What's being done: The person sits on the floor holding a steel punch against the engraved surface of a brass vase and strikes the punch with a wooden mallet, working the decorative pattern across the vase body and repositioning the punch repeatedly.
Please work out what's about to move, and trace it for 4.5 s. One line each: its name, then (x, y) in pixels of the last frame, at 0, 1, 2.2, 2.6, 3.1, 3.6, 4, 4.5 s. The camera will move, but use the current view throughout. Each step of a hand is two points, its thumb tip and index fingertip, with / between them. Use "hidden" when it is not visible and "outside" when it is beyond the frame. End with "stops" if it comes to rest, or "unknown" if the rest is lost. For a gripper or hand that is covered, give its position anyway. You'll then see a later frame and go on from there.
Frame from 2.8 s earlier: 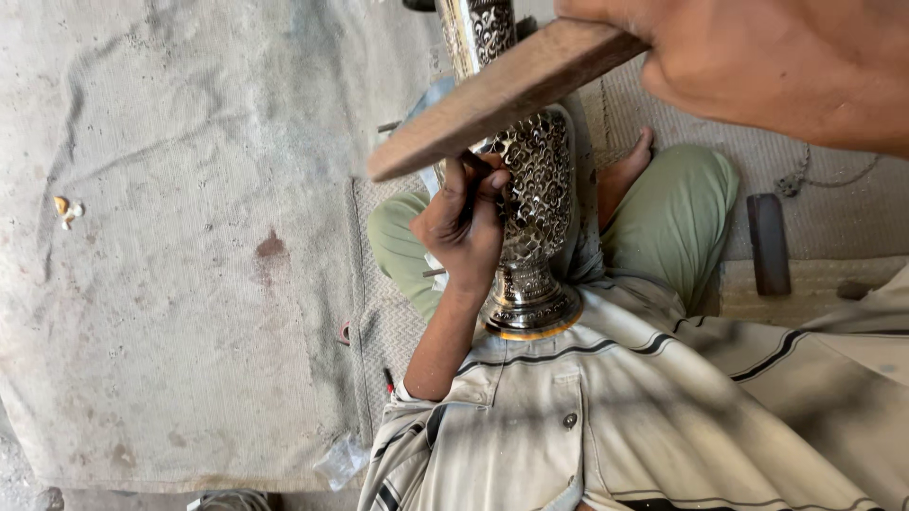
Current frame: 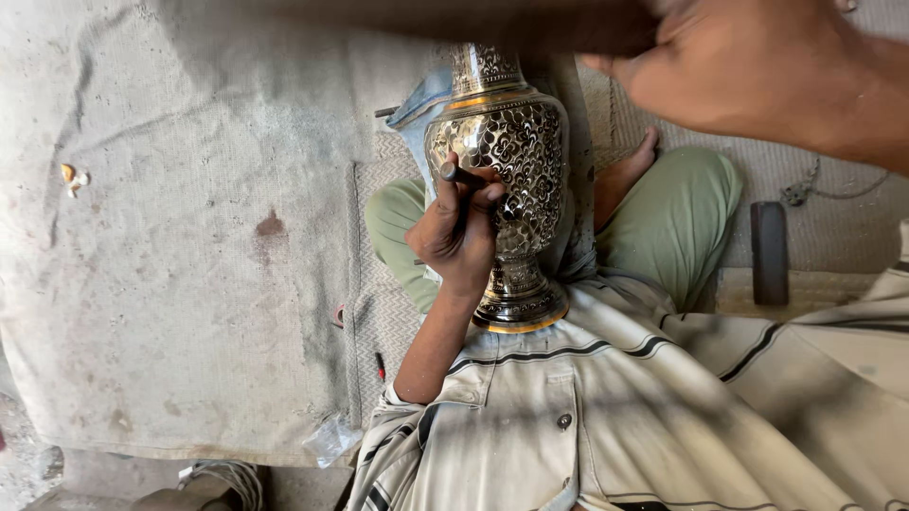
wooden mallet: (497, 20) (442, 65) (516, 107) (472, 43) (566, 105) (481, 135) (552, 73) (496, 145)
steel punch: (463, 175) (459, 182) (462, 180) (456, 169) (465, 193) (445, 203) (440, 199) (449, 202)
left hand: (486, 185)/(451, 156) (483, 189)/(449, 162) (485, 188)/(462, 164) (483, 180)/(466, 154) (487, 203)/(449, 170) (462, 209)/(433, 187) stops
right hand: (633, 61)/(606, 20) (638, 88)/(572, 27) (655, 87)/(606, 48) (610, 65)/(602, 25) (677, 113)/(645, 62) (621, 122)/(616, 105) (617, 119)/(611, 99) (608, 132)/(600, 104)

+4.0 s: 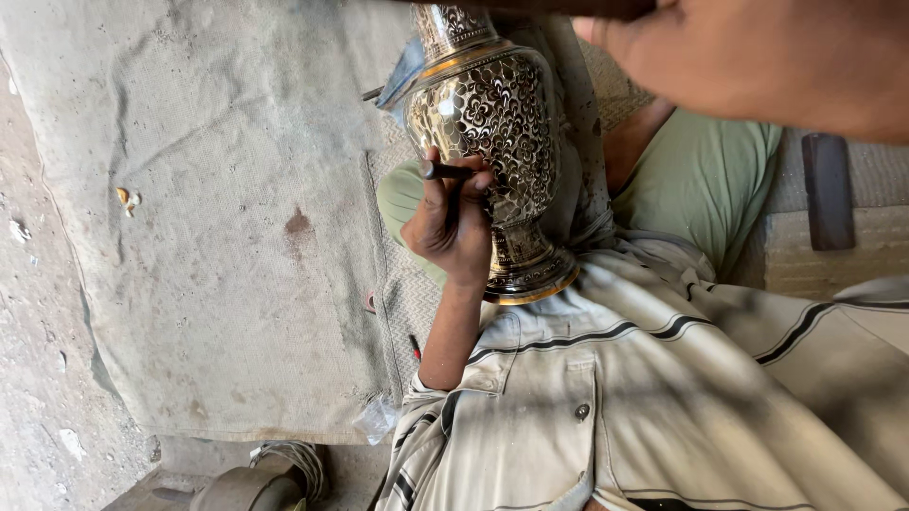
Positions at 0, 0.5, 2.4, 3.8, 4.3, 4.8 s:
wooden mallet: (554, 6) (498, 102) hidden hidden hidden (454, 132)
steel punch: (447, 172) (458, 174) (451, 175) (441, 192) (446, 183) (439, 191)
left hand: (468, 177)/(429, 154) (473, 179)/(430, 160) (475, 181)/(451, 157) (466, 196)/(430, 178) (458, 191)/(435, 163) (459, 190)/(433, 173)
right hand: (639, 49)/(630, 25) (629, 67)/(614, 33) unknown

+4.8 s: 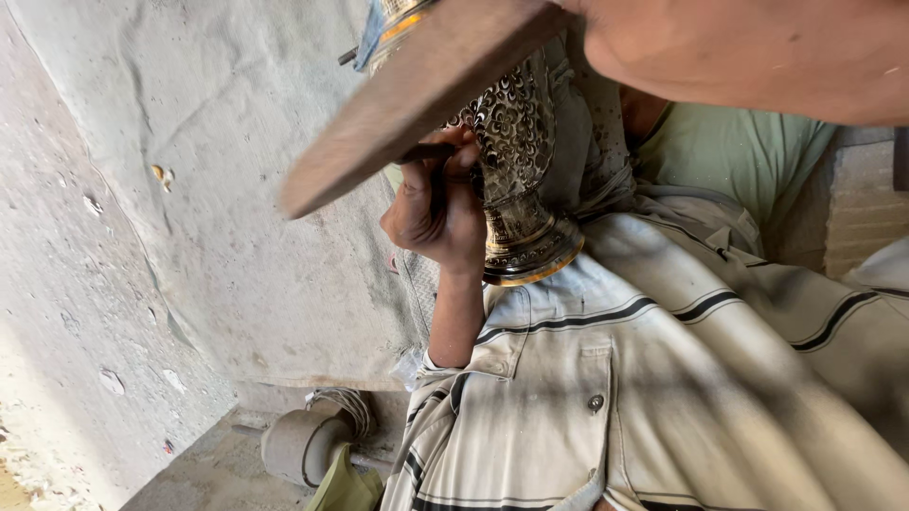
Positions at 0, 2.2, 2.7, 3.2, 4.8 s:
wooden mallet: (433, 85) hidden (496, 30) (347, 26) (370, 99)
steel punch: (429, 152) (458, 147) (450, 144) (422, 161) (405, 170)
left hand: (455, 147)/(417, 134) (472, 145)/(449, 122) (463, 158)/(440, 130) (442, 168)/(409, 147) (430, 169)/(391, 150)

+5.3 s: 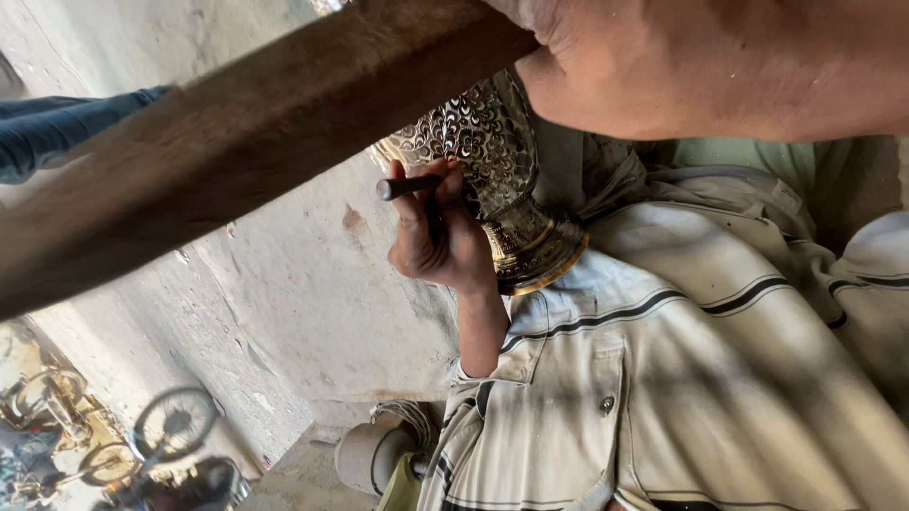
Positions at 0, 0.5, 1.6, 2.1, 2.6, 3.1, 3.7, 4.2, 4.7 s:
wooden mallet: (291, 121) hidden (524, 33) (469, 64) outside (409, 39) (411, 50) (376, 13) (482, 82)
steel punch: (409, 186) (419, 177) (456, 129) (449, 130) (431, 149) (428, 154) (433, 150) (437, 147) (456, 144)
left hand: (435, 185)/(389, 168) (441, 174)/(404, 159) (461, 144)/(446, 114) (454, 147)/(442, 120) (446, 153)/(421, 131) (437, 166)/(434, 151) (450, 158)/(422, 135) (452, 155)/(423, 129) (460, 148)/(438, 119)

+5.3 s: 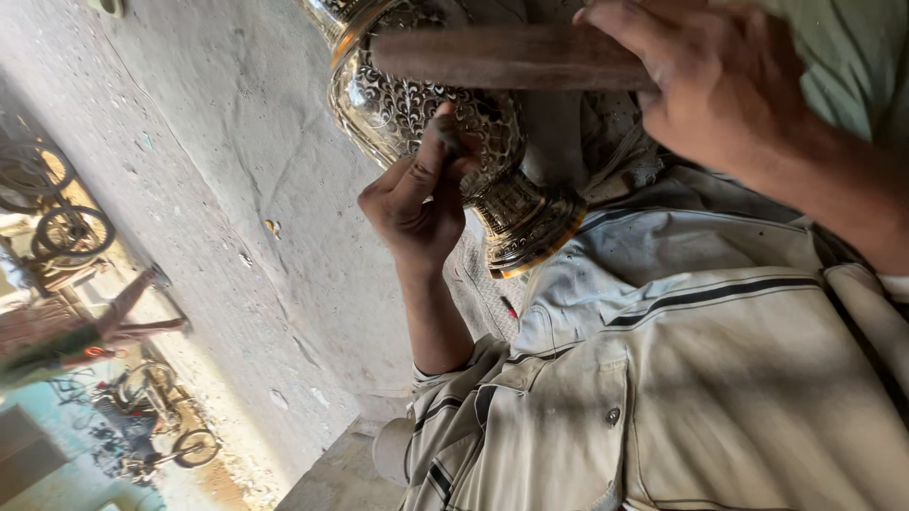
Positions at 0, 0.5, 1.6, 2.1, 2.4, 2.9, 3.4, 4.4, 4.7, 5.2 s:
wooden mallet: (533, 58) (507, 92) (383, 21) (496, 88) (479, 68) (412, 26) (587, 60) (631, 66) (610, 62) (750, 67)
steel punch: (454, 138) (452, 161) (425, 156) (441, 164) (434, 150) (441, 144) (519, 132) (497, 127) (492, 120) (486, 121)
left hand: (457, 155)/(438, 111) (453, 157)/(448, 132) (440, 155)/(412, 138) (434, 156)/(417, 131) (444, 154)/(418, 132) (447, 149)/(429, 123) (508, 152)/(514, 110) (494, 146)/(489, 118) (481, 144)/(481, 114) (478, 145)/(485, 108)
right hand: (642, 75)/(601, 19) (653, 51)/(647, 19) (634, 35)/(646, 37) (648, 27)/(665, 23) (648, 34)/outside (670, 40)/(642, 7) (664, 96)/(668, 34) (713, 80)/(726, 65) stops

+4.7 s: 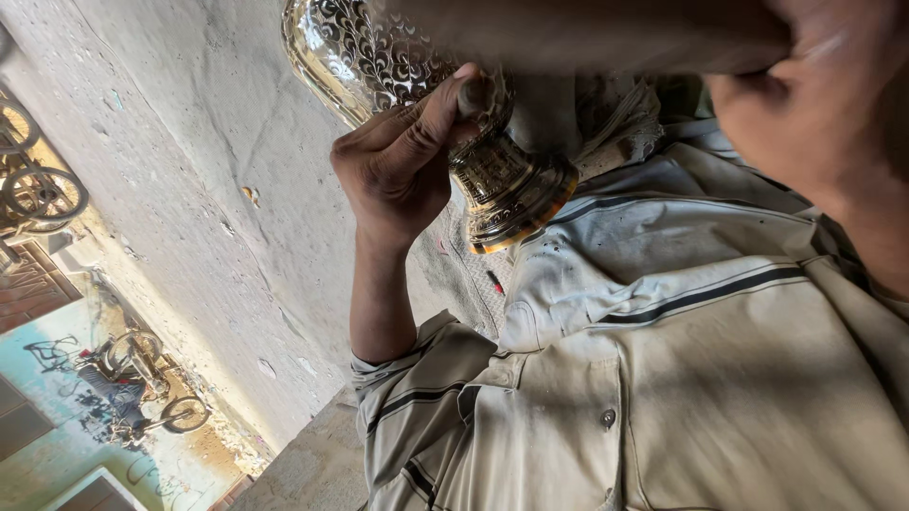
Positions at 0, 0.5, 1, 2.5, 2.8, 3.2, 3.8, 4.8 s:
wooden mallet: (604, 31) (758, 39) (594, 59) (687, 67) (674, 6) outside (831, 19) (670, 44)
steel punch: (472, 97) (464, 98) (460, 112) (551, 111) (557, 102) (539, 90) (542, 88) (530, 97)
left hand: (461, 123)/(458, 90) (457, 125)/(460, 84) (460, 119)/(464, 79) (478, 141)/(539, 91) (493, 128)/(536, 81) (495, 125)/(526, 71) (508, 112)/(526, 78) (482, 118)/(523, 85)
right hand: (719, 52)/(731, 33) (719, 59)/(727, 39) (735, 53)/(740, 33) (733, 64)/(769, 10) (769, 40)/outside (768, 27)/outside (800, 61)/(804, 15) (732, 75)/(744, 20)

